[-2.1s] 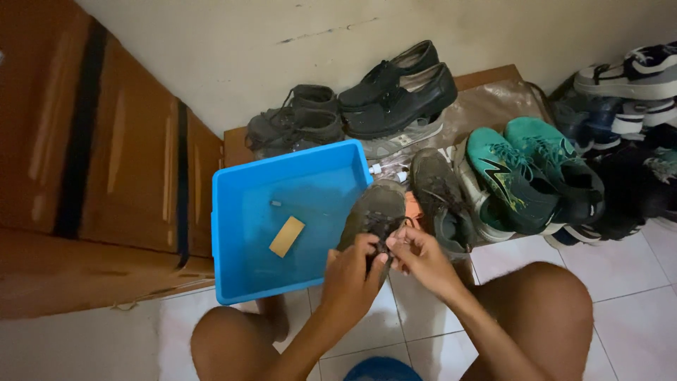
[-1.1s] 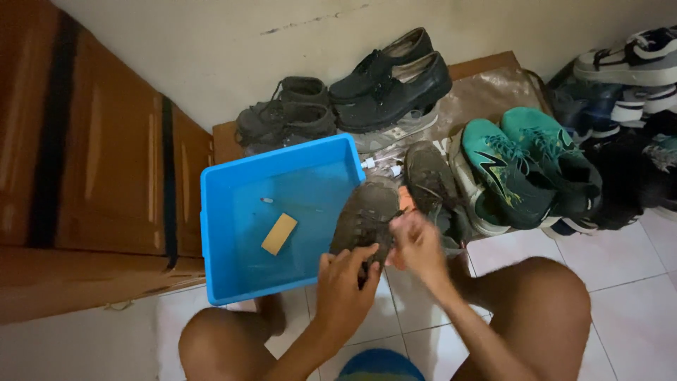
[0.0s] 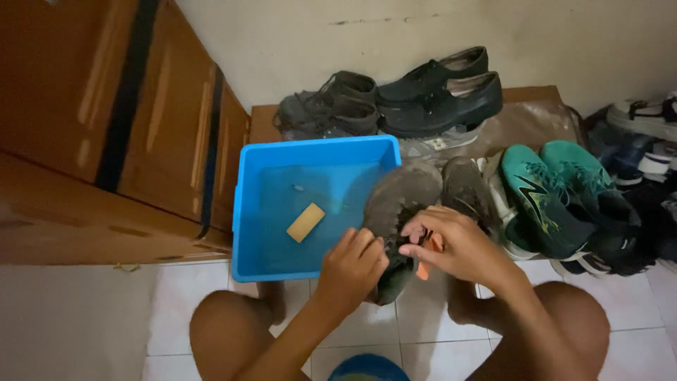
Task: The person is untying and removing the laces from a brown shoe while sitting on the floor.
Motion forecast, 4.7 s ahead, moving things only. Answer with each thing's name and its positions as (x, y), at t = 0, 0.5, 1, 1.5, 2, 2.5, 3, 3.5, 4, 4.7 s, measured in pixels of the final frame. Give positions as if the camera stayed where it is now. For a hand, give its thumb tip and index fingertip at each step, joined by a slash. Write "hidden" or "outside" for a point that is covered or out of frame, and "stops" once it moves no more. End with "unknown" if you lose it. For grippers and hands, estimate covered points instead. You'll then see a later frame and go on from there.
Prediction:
brown lace-up shoe: (396, 225) (406, 225) (403, 236) (398, 234) (408, 237) (393, 234) (404, 247) (397, 242) (404, 246) (409, 252)
left hand: (380, 238)/(379, 259) (383, 255)/(388, 253) (383, 254)/(388, 249) (381, 254)/(390, 239) (391, 254)/(402, 253) (388, 255)/(390, 266) (393, 259)/(391, 275) (385, 256)/(384, 272) (390, 261)/(390, 272) (396, 271)/(397, 277)
right hand: (406, 251)/(414, 241) (412, 254)/(416, 250) (413, 235)/(411, 227) (398, 273)/(407, 283) (415, 245)/(406, 249) (454, 214)/(451, 213) (419, 238)/(420, 235) (486, 172)/(482, 173) (496, 168)/(487, 156) (412, 260)/(421, 261)

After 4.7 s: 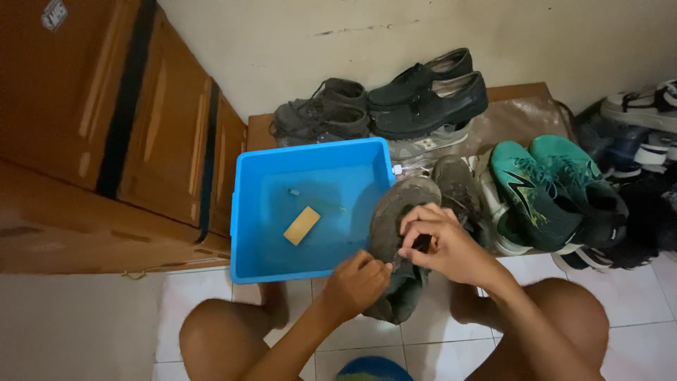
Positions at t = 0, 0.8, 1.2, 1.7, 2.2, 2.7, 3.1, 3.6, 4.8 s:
left hand: (388, 268)/(389, 273) (382, 267)/(381, 263) (387, 266)/(399, 253) (379, 226)/(375, 228) (422, 337)/(412, 338) (389, 273)/(384, 250) (387, 269)/(381, 265) stops
right hand: (404, 257)/(412, 257) (448, 205)/(446, 207) (431, 248)/(417, 243) (428, 251)/(438, 255) (420, 253)/(409, 244) (410, 255)/(407, 245) (426, 239)/(424, 235) (415, 251)/(395, 243) (407, 243)/(407, 242)

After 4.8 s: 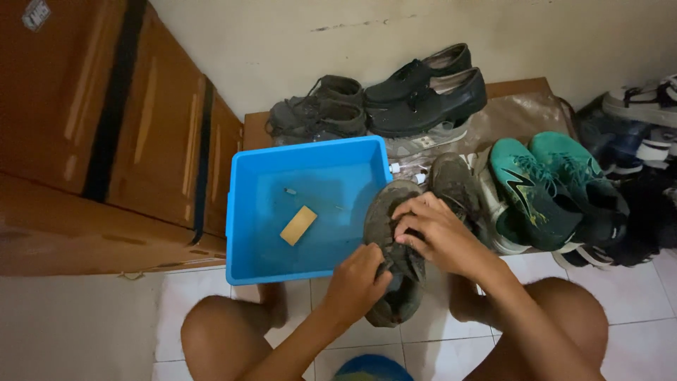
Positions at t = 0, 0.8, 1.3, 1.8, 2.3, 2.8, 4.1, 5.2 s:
left hand: (384, 270)/(376, 268) (388, 271)/(377, 270) (384, 273)/(379, 273) (386, 275)/(383, 276) (384, 276)/(379, 287) (381, 270)/(377, 272) (386, 275)/(385, 252) (394, 281)/(394, 256)
right hand: (404, 242)/(403, 240) (414, 224)/(400, 198) (407, 234)/(406, 234) (411, 224)/(398, 200) (398, 253)/(397, 250) (406, 248)/(409, 246) (392, 245)/(396, 243) (380, 222)/(383, 222)

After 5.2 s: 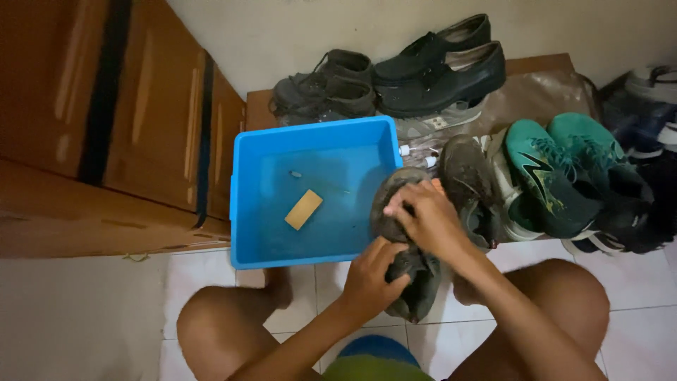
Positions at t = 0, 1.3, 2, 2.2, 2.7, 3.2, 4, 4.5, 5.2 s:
brown lace-up shoe: (406, 243) (407, 245) (402, 244) (404, 244) (407, 243) (401, 240) (394, 240) (404, 239) (408, 257)
left hand: (405, 274)/(405, 249) (414, 218)/(408, 227) (404, 208)/(402, 217) (415, 216)/(410, 221) (409, 227)/(397, 211) (320, 157)/(324, 163) (299, 157)/(301, 186) (423, 232)/(421, 234) (418, 237)/(418, 236)
right hand: (392, 213)/(394, 213) (418, 272)/(440, 285) (476, 212)/(499, 179) (417, 257)/(445, 267) (426, 264)/(444, 270) (431, 262)/(443, 261) (434, 250)/(451, 261) (449, 259)/(459, 255) (440, 244)/(443, 233)

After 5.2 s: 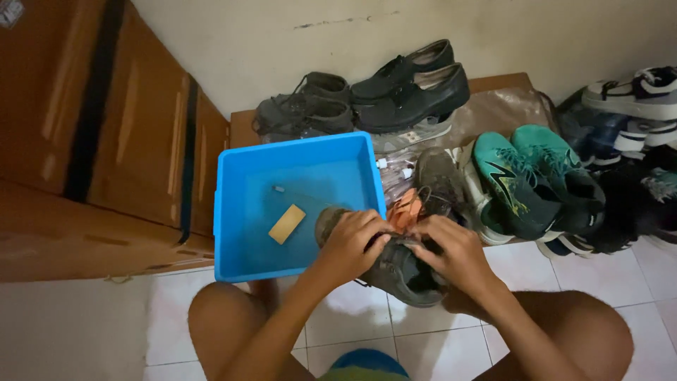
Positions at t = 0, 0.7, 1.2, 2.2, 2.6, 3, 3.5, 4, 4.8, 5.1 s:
brown lace-up shoe: (382, 257) (381, 261) (381, 259) (371, 235) (374, 245) (371, 246) (371, 244) (375, 245) (369, 249) (370, 249)
left hand: (390, 237)/(390, 236) (387, 236)/(385, 238) (383, 226)/(381, 237) (413, 293)/(421, 285) (370, 261)/(358, 246) (379, 270)/(378, 257) (367, 265)/(364, 245) (371, 266)/(372, 244) (361, 259)/(355, 230) (355, 266)/(354, 244)
right hand: (411, 243)/(413, 232) (409, 247)/(411, 250) (413, 247)/(406, 247) (405, 271)/(399, 230) (391, 232)/(379, 220) (375, 237)/(371, 232) (384, 221)/(386, 222) (384, 235)/(380, 231) (373, 241)/(362, 233) (372, 239)/(368, 235)

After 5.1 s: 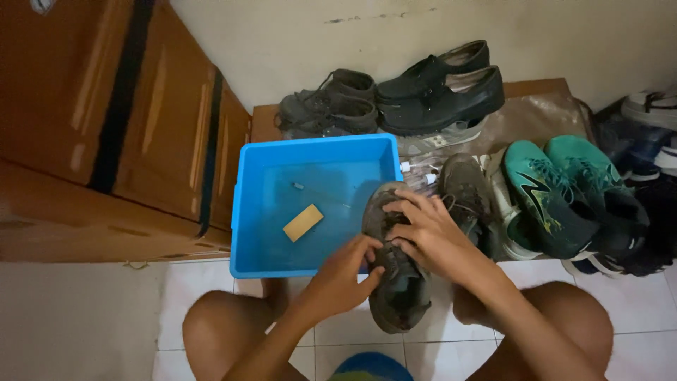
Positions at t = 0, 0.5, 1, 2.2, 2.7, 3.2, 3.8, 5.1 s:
left hand: (378, 273)/(378, 250) (390, 288)/(389, 253) (389, 281)/(388, 261) (391, 280)/(392, 265) (396, 278)/(400, 266) (398, 258)/(399, 262) (397, 267)/(396, 238) (402, 267)/(412, 238)
right hand: (398, 246)/(394, 241) (439, 199)/(436, 197) (402, 247)/(394, 238) (414, 232)/(412, 230) (417, 213)/(418, 209) (413, 202)/(421, 204) (404, 234)/(403, 234) (459, 193)/(458, 190)

